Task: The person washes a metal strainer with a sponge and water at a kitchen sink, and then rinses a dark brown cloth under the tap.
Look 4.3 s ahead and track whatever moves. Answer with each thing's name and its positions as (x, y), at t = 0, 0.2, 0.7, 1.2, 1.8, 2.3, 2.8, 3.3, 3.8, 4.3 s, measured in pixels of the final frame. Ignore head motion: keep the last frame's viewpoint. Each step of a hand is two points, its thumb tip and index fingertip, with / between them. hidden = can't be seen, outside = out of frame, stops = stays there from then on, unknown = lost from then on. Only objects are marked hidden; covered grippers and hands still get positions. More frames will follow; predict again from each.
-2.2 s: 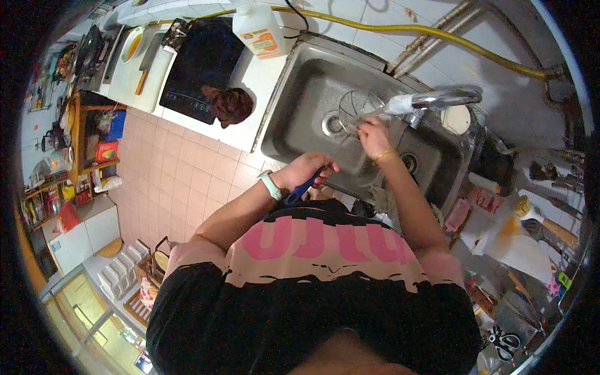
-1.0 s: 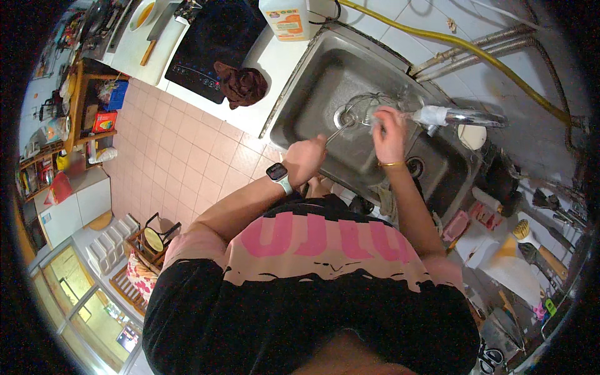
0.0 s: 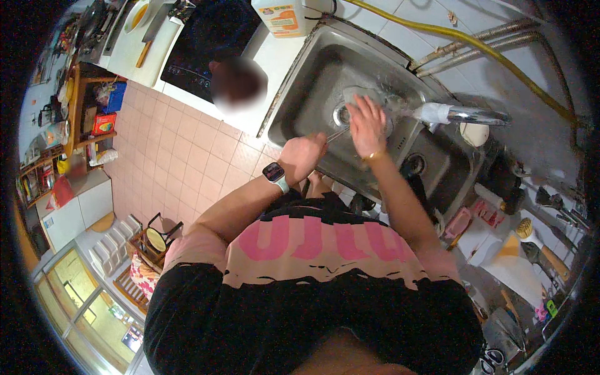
wire skimmer strainer with blue handle: (358, 117) (362, 108) (375, 108) (383, 111) (339, 105) (317, 95) (317, 95) (317, 95) (337, 98) (341, 98)
pale grey dishcloth: (386, 197) (386, 197) (389, 186) (393, 174) (375, 119) (351, 104) (308, 19) outside (379, 101) (391, 104)
left hand: (326, 146)/(319, 142) (326, 147)/(318, 145) (345, 148)/(342, 150) (365, 133)/(366, 142) (334, 143)/(329, 141) (320, 110)/(320, 96) outside outside (321, 142)/(315, 128) (299, 143)/(298, 127)
right hand: (353, 119)/(352, 104) (384, 93)/(383, 91) (372, 106)/(366, 112) (412, 124)/(414, 124) (381, 118)/(382, 115) (355, 104)/(359, 101) (328, 15)/(331, 12) outside (384, 92)/(386, 93) (392, 113)/(396, 104)

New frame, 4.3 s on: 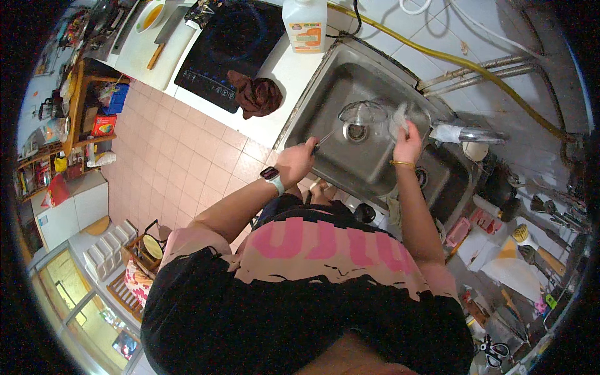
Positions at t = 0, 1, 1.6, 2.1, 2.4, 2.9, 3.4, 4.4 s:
wire skimmer strainer with blue handle: (357, 115) (367, 130) (366, 119) (371, 123) (375, 106) (373, 108) (354, 107) (339, 76)
pale grey dishcloth: (399, 121) (366, 110) (380, 112) (378, 107) (363, 123) (358, 136) (353, 146) (374, 192)
left hand: (314, 157)/(313, 142) (318, 166)/(324, 149) (327, 171)/(325, 165) (328, 173)/(340, 179) (329, 163)/(342, 170) (344, 161)/(348, 171) (343, 112)/(343, 114) (316, 75)/(331, 78)
right hand: (400, 129)/(404, 121) (367, 107)/(367, 101) (386, 111)/(376, 110) (377, 107)/(377, 104) (362, 121)/(362, 116) (353, 138)/(358, 138) (358, 138)/(364, 143) (377, 182)/(377, 185)

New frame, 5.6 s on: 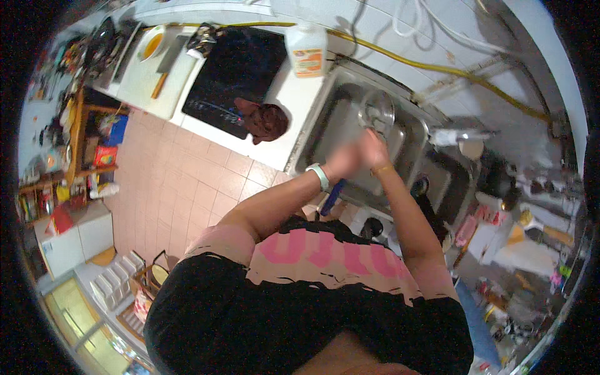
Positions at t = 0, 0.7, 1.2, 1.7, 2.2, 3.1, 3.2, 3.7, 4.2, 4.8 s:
wire skimmer strainer with blue handle: (375, 114) (365, 118) (361, 126) (360, 134) (358, 136) (356, 136) (355, 136) (354, 136) (362, 133) (370, 129)
pale grey dishcloth: (377, 128) (367, 104) (368, 106) hidden hidden hidden hidden hidden hidden (358, 156)
left hand: (361, 148)/(364, 155) (357, 159)/(360, 155) (346, 158)/(342, 157) (348, 159)/(344, 154) (339, 155)/(337, 157) (340, 161)/(337, 158) (340, 162)/(337, 159) (342, 151)/(338, 151) (353, 160)/(352, 157) (354, 179)/(349, 175)
right hand: (367, 135)/(369, 133) (366, 126)/(363, 112) (375, 100)/(372, 97) (365, 110)/(361, 109) (368, 110)/(367, 109) (348, 142)/(350, 130) (345, 141)/(348, 133) (388, 133)/(377, 128) (356, 141)/(356, 146) (360, 144)/(362, 151)

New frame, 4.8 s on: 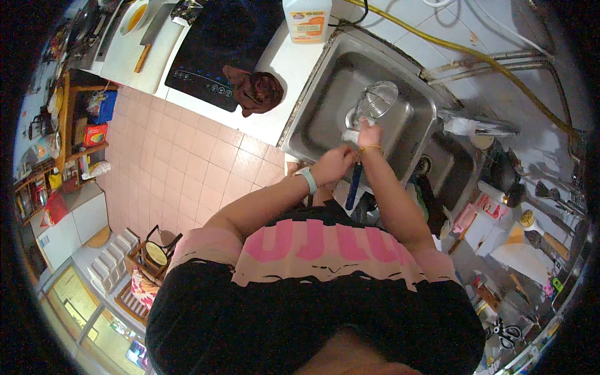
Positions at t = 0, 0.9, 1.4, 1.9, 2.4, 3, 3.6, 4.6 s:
wire skimmer strainer with blue handle: (374, 103) (377, 93) (353, 79) (366, 77) (369, 88) (389, 95) (380, 115) (397, 119)
pale grey dishcloth: (358, 131) (391, 152) (389, 178) (368, 154) (384, 90) (373, 83) (394, 126) (486, 139)
left hand: (353, 156)/(348, 151) (361, 97)/(367, 92) (339, 87)/(346, 82) (374, 108)/(378, 114) (363, 127)/(370, 126) (358, 138)/(362, 135) (355, 136)/(352, 136) (372, 133)/(377, 120)
right hand: (361, 118)/(363, 125) (391, 148)/(391, 135) (389, 168)/(394, 154) (366, 149)/(368, 145) (384, 100)/(394, 93) (369, 102)/(368, 88) (387, 135)/(390, 128) (436, 133)/(433, 128)

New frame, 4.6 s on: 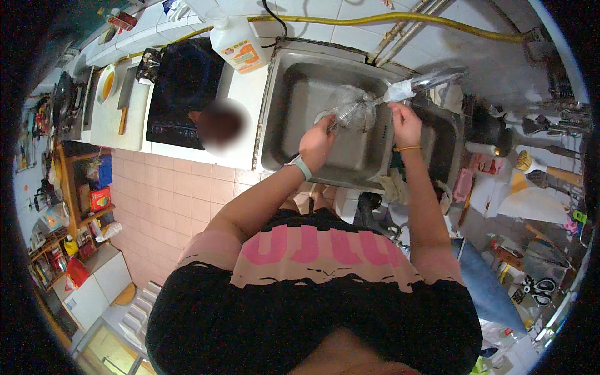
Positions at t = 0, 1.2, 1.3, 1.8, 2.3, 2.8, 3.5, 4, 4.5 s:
wire skimmer strainer with blue handle: (352, 111) (339, 109) (345, 113) (361, 101) (375, 109) (367, 110) (366, 116) (355, 118) (345, 115)
pale grey dishcloth: (448, 97) (448, 97) (448, 97) (448, 97) (448, 97) (448, 97) (461, 107) (468, 117) hidden
round cream sponge: (444, 97) (444, 97) (444, 97) (444, 97) (444, 97) (444, 97) (444, 97) (445, 84) (444, 86)
left hand: (331, 132)/(333, 118) (322, 123)/(316, 114) (326, 118)/(320, 111) (354, 90)/(351, 89) (378, 109)/(364, 91) (371, 109)/(365, 84) (380, 102)/(372, 85) (365, 104)/(354, 87) (347, 98)/(340, 87)
right hand: (397, 111)/(393, 106) (354, 97)/(364, 90) (367, 103)/(374, 95) (369, 96)/(375, 82) (366, 118)/(389, 98) (399, 116)/(403, 103) (465, 108)/(473, 108) (442, 87)/(450, 85) (446, 78)/(456, 81)

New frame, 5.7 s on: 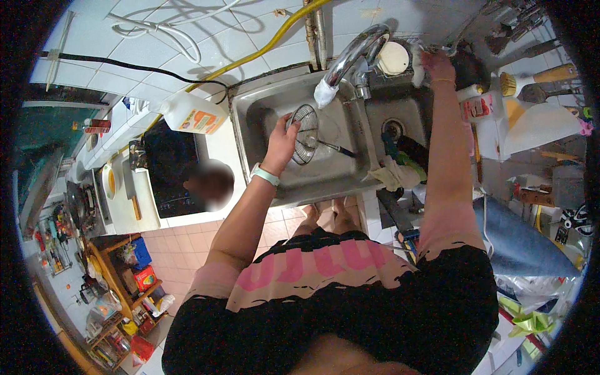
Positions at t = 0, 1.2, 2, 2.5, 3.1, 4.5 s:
wire skimmer strainer with blue handle: (306, 135) (306, 111) (302, 110) (308, 119) (318, 107) (305, 138)
round cream sponge: (394, 58) (303, 133) (303, 121) (328, 109) (335, 102) (314, 127)
left hand: (294, 124)/(288, 116) (299, 105)/(291, 100) (296, 107)/(290, 104) (293, 113)/(287, 107) (290, 161)/(290, 160) (282, 189)/(274, 188)
right hand: (428, 53)/(430, 52) (301, 140)/(299, 124) (297, 128)/(299, 118) (326, 107)/(326, 99) (343, 91)/(337, 87) (312, 138)/(309, 122)

